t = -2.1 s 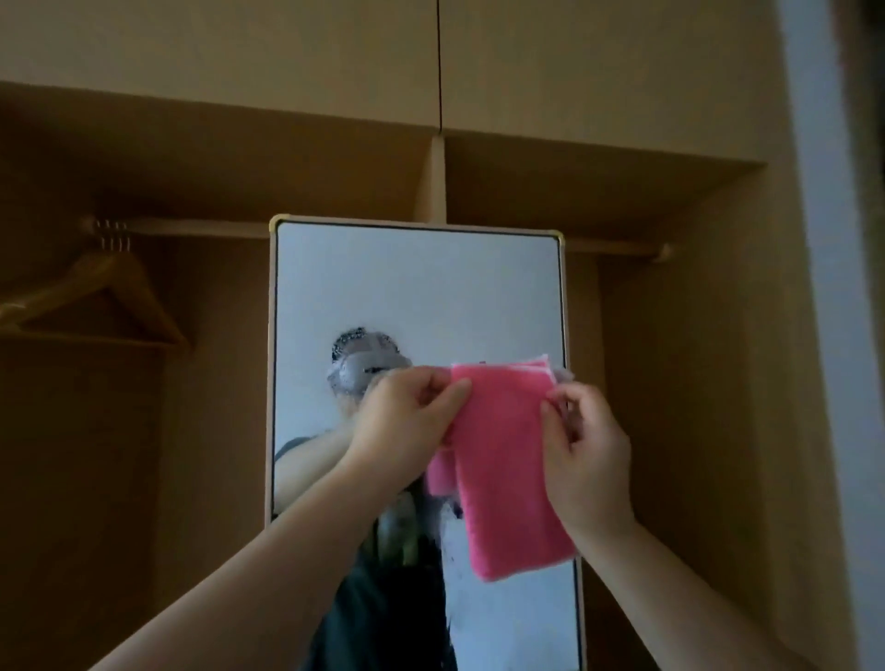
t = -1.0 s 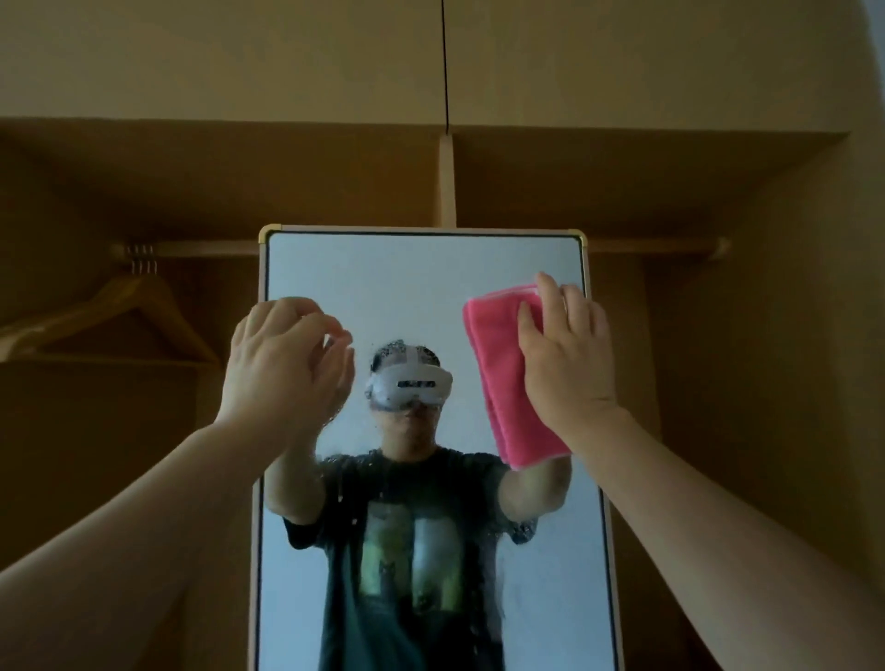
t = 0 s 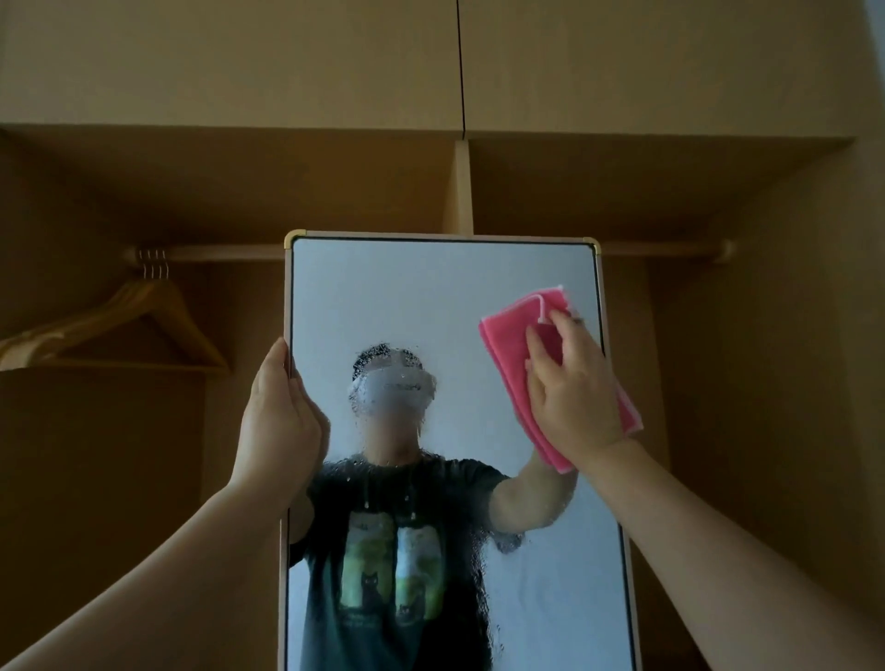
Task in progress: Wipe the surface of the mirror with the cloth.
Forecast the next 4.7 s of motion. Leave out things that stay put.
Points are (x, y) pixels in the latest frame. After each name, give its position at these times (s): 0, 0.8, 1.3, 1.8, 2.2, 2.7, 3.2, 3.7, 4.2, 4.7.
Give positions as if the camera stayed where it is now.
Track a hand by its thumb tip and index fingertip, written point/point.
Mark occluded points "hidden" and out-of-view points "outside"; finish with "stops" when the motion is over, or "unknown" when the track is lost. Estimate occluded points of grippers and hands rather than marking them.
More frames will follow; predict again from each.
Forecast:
pink cloth: (557, 378) (553, 387) (544, 357) (552, 316) (551, 355) (529, 475) (525, 473) (512, 424) (484, 312) (482, 334)
left hand: (295, 381)/(287, 340) (292, 382)/(282, 340) (297, 380)/(286, 341) (291, 385)/(313, 397) (289, 389)/(309, 401) (287, 390)/(312, 394) (290, 390)/(319, 401) (299, 394)/(301, 390) stops
right hand: (529, 351)/(536, 326) (511, 389)/(522, 331) (511, 343)/(527, 294) (519, 299)/(524, 254) (518, 342)/(525, 296) (495, 467)/(500, 410) (488, 465)/(485, 407) (477, 418)/(474, 364) (452, 299)/(456, 254) (443, 327)/(451, 278)

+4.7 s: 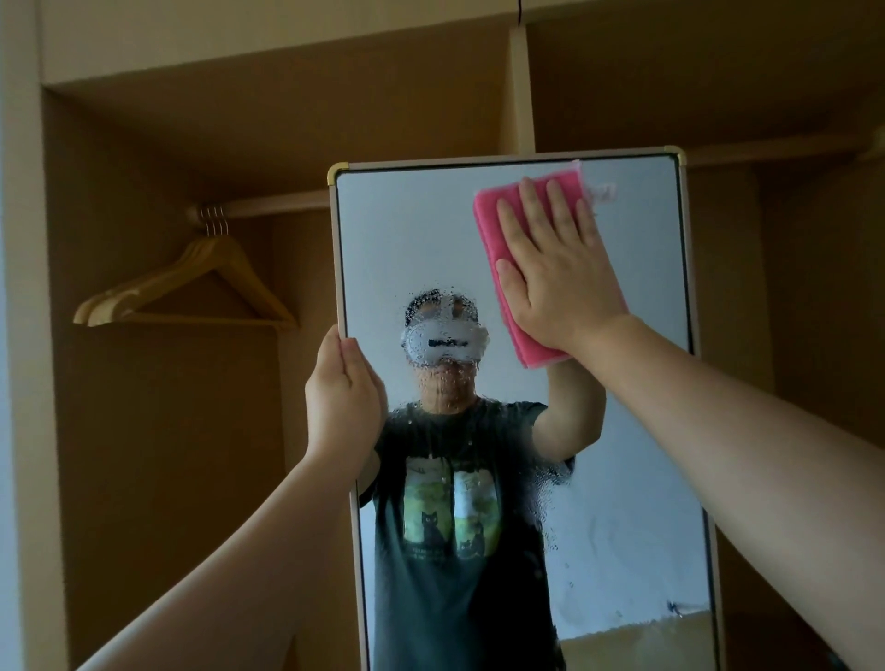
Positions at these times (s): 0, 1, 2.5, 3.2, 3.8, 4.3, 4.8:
pink cloth: (548, 263) (509, 468) (449, 279) (446, 436) (438, 394) (405, 242) (405, 273)
left hand: (348, 336)/(349, 330) (342, 338)/(362, 337) (340, 335)/(374, 341) (339, 349)/(358, 381) (342, 385)/(360, 417) (344, 401)/(373, 396) (335, 431)/(373, 423)
right hand: (501, 257)/(509, 200) (455, 477)/(444, 411) (392, 275)/(398, 214) (390, 440)/(385, 372) (380, 396)/(371, 332) (352, 232)/(353, 176) (351, 268)/(359, 212)

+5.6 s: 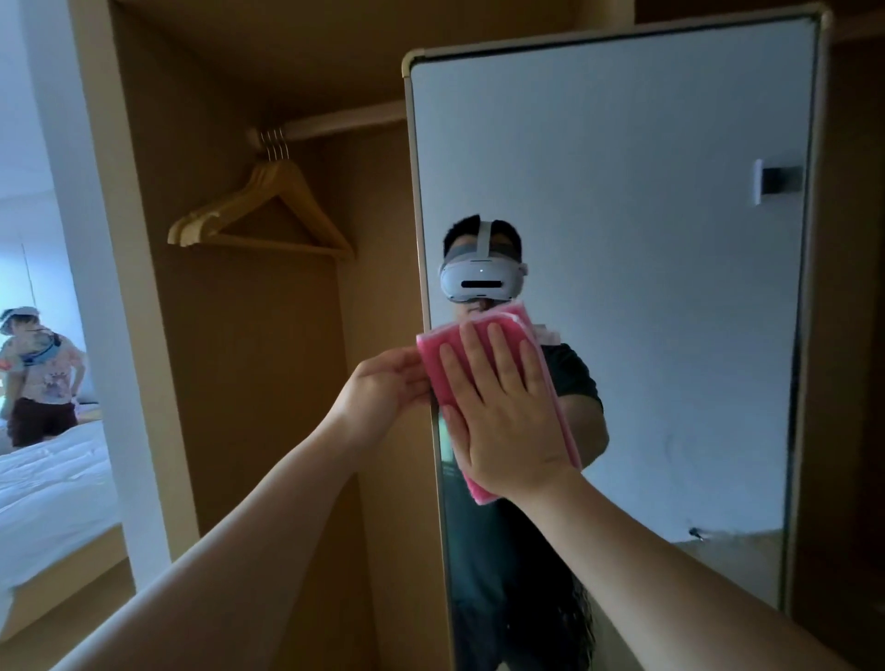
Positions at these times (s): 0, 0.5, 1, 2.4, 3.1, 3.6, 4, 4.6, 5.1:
pink cloth: (498, 401) (504, 492) (507, 518) (558, 360) (593, 453) (609, 539) (639, 496) (693, 413) (724, 456)
left hand: (403, 396)/(440, 358) (422, 403)/(442, 362) (419, 400)/(447, 378) (430, 382)/(454, 388) (431, 382)/(444, 380) (431, 383)/(453, 391) (430, 383)/(450, 402) (432, 383)/(452, 396) (430, 384)/(450, 393)
right hand: (445, 399)/(453, 334) (457, 505)/(449, 444) (464, 530)/(450, 468) (513, 359)/(512, 294) (549, 451)/(558, 388) (569, 536)/(577, 474) (598, 481)/(616, 419) (652, 388)/(679, 330) (696, 425)/(741, 385)

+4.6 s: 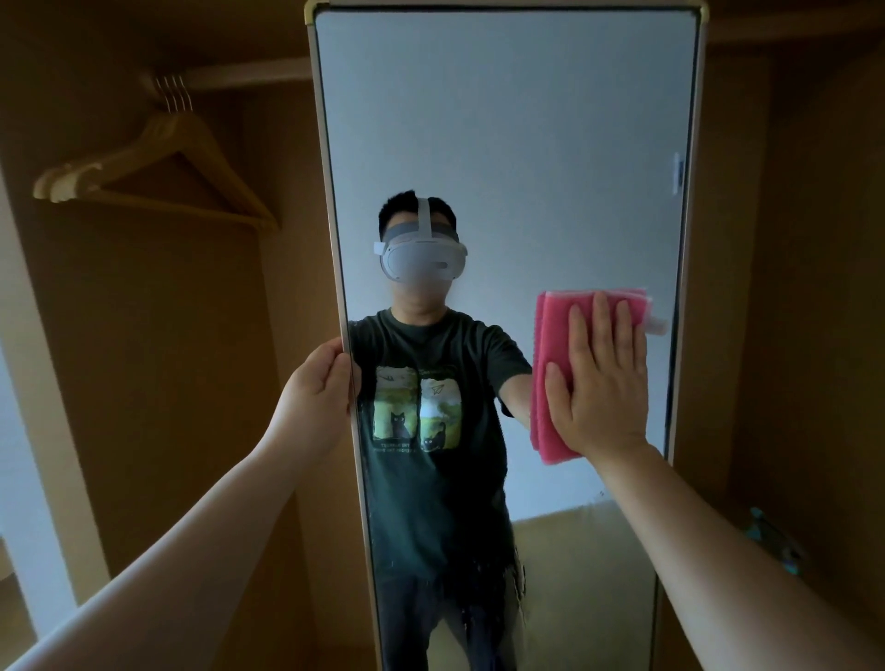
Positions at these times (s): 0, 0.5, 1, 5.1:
pink cloth: (590, 375) (616, 413) (609, 466) (562, 494)
left hand: (346, 352)/(367, 365) (345, 353)/(366, 362) (346, 380)/(374, 393) (368, 592)/(384, 620)
right hand: (556, 353)/(581, 299) (594, 386)/(633, 349) (591, 443)/(634, 414) (525, 498)/(529, 441)

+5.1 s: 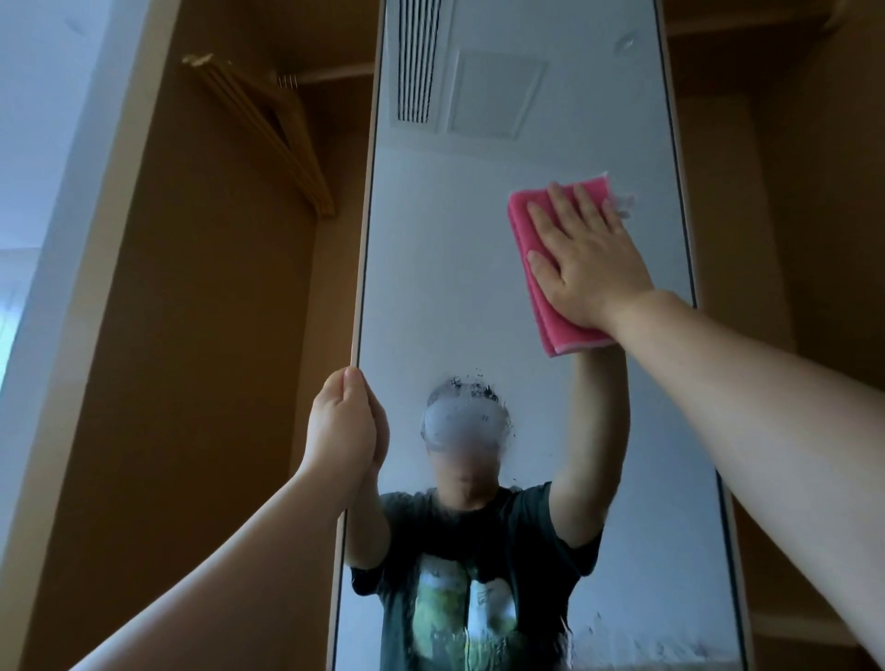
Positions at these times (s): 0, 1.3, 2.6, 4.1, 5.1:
pink cloth: (574, 264) (493, 425) (456, 407) (427, 395) outside
left hand: (351, 369)/(364, 394) (353, 365)/(367, 385) (353, 370)/(378, 396) (337, 463)/(349, 494) (329, 507)/(343, 557)
right hand: (532, 251)/(536, 201) (448, 418)/(441, 362) (410, 399)/(414, 340) (371, 405)/(374, 343) outside/(347, 606)

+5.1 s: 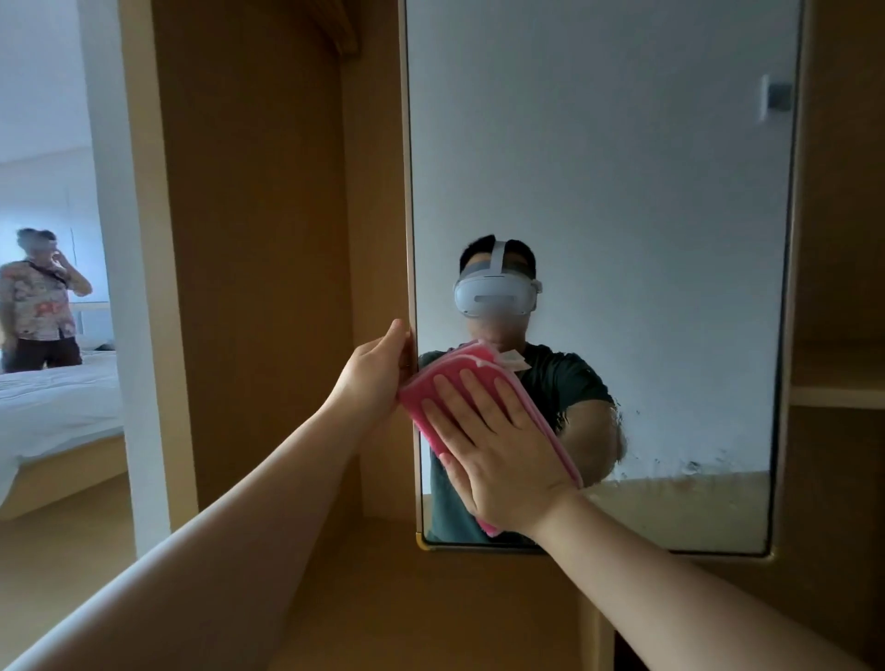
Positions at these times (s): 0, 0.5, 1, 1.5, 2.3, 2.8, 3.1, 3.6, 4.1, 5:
pink cloth: (488, 436) (517, 397) (583, 310) (610, 398) (649, 395) (735, 321) (737, 358) (726, 492) (690, 495) (576, 502)
left hand: (404, 315)/(420, 357) (406, 322)/(416, 365) (405, 321)/(415, 366) (404, 323)/(420, 368) (406, 320)/(411, 371) (404, 321)/(417, 369) (404, 323)/(414, 373) (403, 329)/(426, 371) (407, 329)/(439, 368) (408, 331)/(432, 363)
right hand: (443, 450)/(428, 390) (475, 411)/(458, 351) (543, 315)/(536, 258) (567, 395)/(577, 333) (608, 400)/(607, 336) (686, 315)/(704, 253) (687, 350)/(706, 289) (673, 477)/(700, 420) (639, 478)/(670, 422) (524, 497)/(547, 436)

